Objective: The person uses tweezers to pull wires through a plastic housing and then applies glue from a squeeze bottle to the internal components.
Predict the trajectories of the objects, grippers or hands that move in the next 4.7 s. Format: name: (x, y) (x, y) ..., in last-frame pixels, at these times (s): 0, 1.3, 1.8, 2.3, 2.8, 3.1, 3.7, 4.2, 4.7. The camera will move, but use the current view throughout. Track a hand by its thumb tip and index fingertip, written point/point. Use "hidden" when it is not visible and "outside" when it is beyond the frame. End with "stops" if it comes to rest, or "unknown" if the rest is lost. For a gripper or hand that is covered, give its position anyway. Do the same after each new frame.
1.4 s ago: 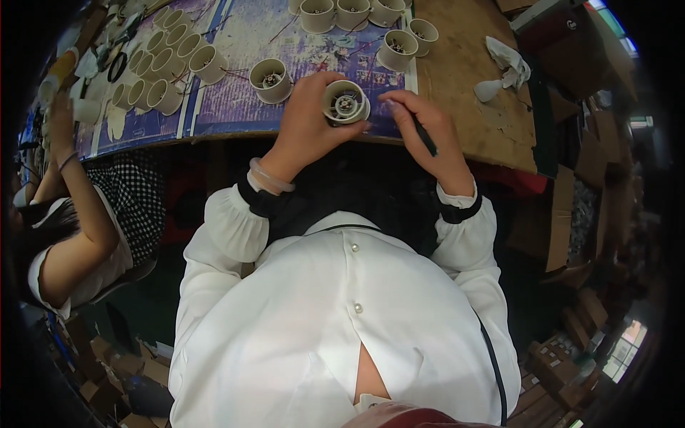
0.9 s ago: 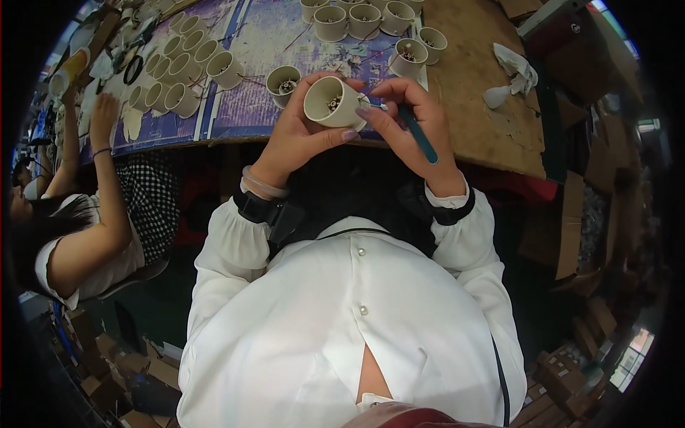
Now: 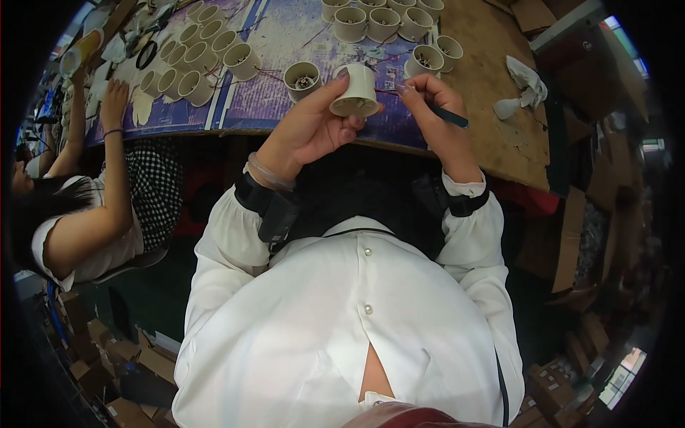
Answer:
white cylindrical plastic housing with wires: (354, 91) (357, 118) (351, 113) (351, 113) (353, 114) (353, 115) (341, 104) stops
teal tweezers: (443, 112) (427, 154) (414, 165) (411, 166) (412, 162) (411, 161) (412, 151) (403, 159) (395, 172)
left hand: (338, 74)/(368, 86) (356, 153)/(365, 90) (353, 151)/(356, 88) (360, 146)/(357, 90) (363, 148)/(362, 92) (363, 149)/(361, 94) (347, 126)/(348, 79) (336, 107)/(343, 76) (354, 107)/(343, 79)
right hand: (401, 88)/(401, 91) (390, 128)/(387, 115) (388, 132)/(383, 123) (387, 131)/(382, 122) (386, 133)/(386, 123) (384, 128)/(387, 123) (380, 130)/(379, 123) (379, 129)/(377, 121) (376, 137)/(374, 130)

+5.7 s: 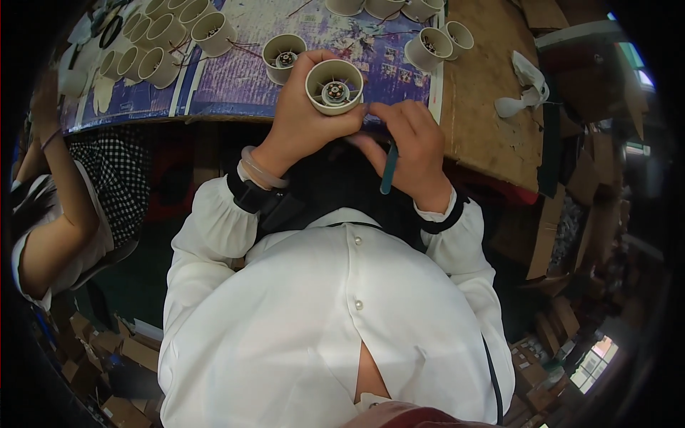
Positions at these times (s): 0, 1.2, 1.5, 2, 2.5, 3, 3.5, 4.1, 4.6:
white cylindrical plastic housing with wires: (334, 88) (354, 99) (354, 95) stops
teal tweezers: (390, 166) (411, 61) (460, 83) (410, 80) (410, 83) (412, 85) (407, 83) (409, 83) (413, 86)
left hand: (363, 111)/(340, 64) (355, 118)/(363, 73) (356, 117)/(362, 69) (356, 117)/(361, 70) (355, 116)/(356, 69) stops
right hand: (371, 127)/(376, 111) (402, 77)/(404, 64) (410, 83)/(420, 77) (372, 93)/(380, 84) (372, 92)/(378, 85) (378, 91)/(387, 85) stops

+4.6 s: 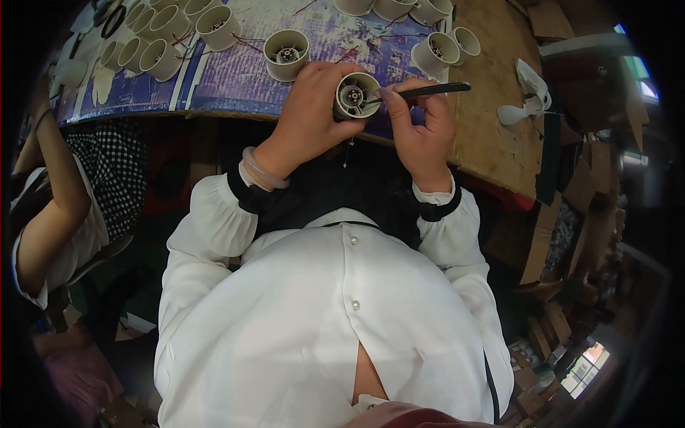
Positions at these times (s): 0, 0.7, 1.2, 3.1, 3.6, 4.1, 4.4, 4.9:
white cylindrical plastic housing with wires: (356, 96) (356, 96) (357, 96) hidden (358, 98) (358, 98) (358, 98) (350, 111)
teal tweezers: (420, 92) (408, 95) (414, 93) (411, 97) (411, 98) (413, 97) (409, 98) (466, 74)
right hand: (384, 93)/(392, 88) (375, 96)/(386, 89) (380, 97)/(388, 92) (375, 100)/(384, 93) (376, 101)/(384, 96) (377, 100)/(385, 94) (375, 100)/(383, 94) (432, 76)/(441, 67)

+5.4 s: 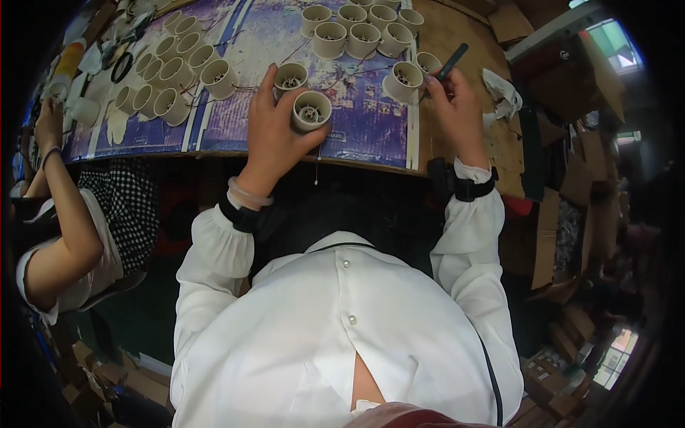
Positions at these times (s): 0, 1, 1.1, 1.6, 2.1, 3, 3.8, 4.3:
white cylindrical plastic housing with wires: (310, 112) (315, 105) (315, 105) (315, 105) (315, 105) (287, 112) (281, 106) (281, 106)
teal tweezers: (446, 67) (426, 84) (425, 85) (426, 86) (429, 87) (393, 92) (441, 105) (446, 127)
white cylindrical plastic housing with wires: (404, 81) (396, 95) (395, 98) (397, 100) (400, 107) (368, 113) (369, 121) (351, 104)
white cylindrical plastic housing with wires: (290, 80) (308, 74) stops
left hand: (321, 127)/(307, 92) (284, 94)/(254, 67) (267, 84)/(248, 69) (268, 90)/(262, 72) (288, 110)/(278, 88) (309, 114)/(308, 86) (374, 142)/(365, 94) (348, 105)/(364, 85)
right hand: (428, 80)/(431, 76) (411, 95)/(408, 93) (411, 96)/(408, 94) (413, 96)/(411, 94) (416, 100)/(413, 98) (397, 105)/(398, 103) (423, 102)/(413, 95) (423, 111)/(423, 102)

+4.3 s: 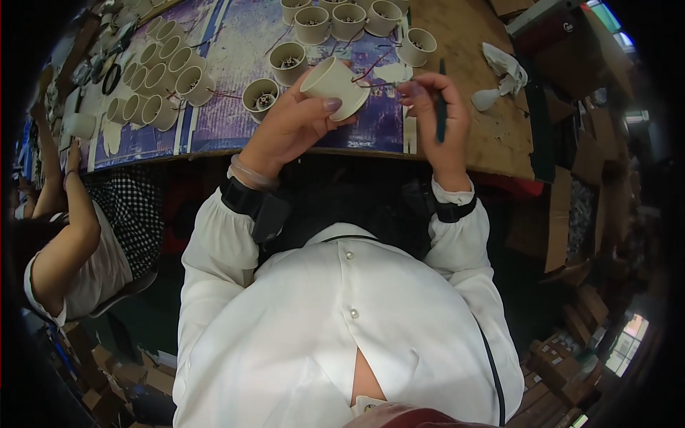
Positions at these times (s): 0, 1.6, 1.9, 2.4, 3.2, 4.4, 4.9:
teal tweezers: (441, 105) (405, 121) (414, 115) (402, 115) (417, 119) (392, 115) (431, 105)
white cylindrical plastic housing with wires: (335, 89) (335, 103) (341, 108) (340, 110) (338, 110) (341, 114) (332, 103)
left hand: (328, 91)/(347, 68) (338, 122)/(340, 73) (350, 135)/(348, 78) (348, 136)/(347, 82) (348, 135)/(346, 82) (352, 139)/(347, 89) (340, 123)/(339, 78)
right hand: (415, 89)/(414, 80) (372, 111)/(384, 102) (378, 116)/(390, 104) (374, 121)/(376, 109) (399, 119)/(390, 101) (370, 116)/(372, 108) (410, 104)/(409, 88)

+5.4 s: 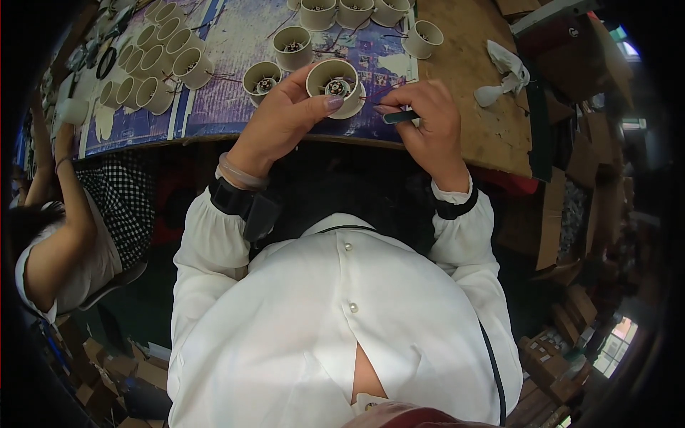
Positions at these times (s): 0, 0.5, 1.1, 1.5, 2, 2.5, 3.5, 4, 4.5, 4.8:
teal tweezers: (401, 116) (414, 128) (402, 135) (403, 129) (400, 114) (367, 135) (458, 132) (430, 125) (411, 96) (414, 93)
white cylindrical plastic housing with wires: (335, 88) (344, 93) (345, 98) (343, 96) (336, 84) (309, 87) (336, 99) (341, 102) stops
left hand: (335, 99)/(344, 65) (351, 120)/(353, 63) (354, 126)/(353, 71) (350, 123)/(347, 70) (347, 110)/(336, 58) (341, 109)/(324, 67) (347, 119)/(339, 79) (352, 123)/(349, 80) stops
right hand: (391, 111)/(391, 101) (393, 112)/(397, 101) (377, 111)/(382, 110) (374, 111)/(375, 110) (370, 98)/(370, 99) (355, 115)/(354, 106) (430, 109)/(429, 113) (381, 123)/(378, 105) (363, 108)/(368, 93) (369, 104)/(372, 91)

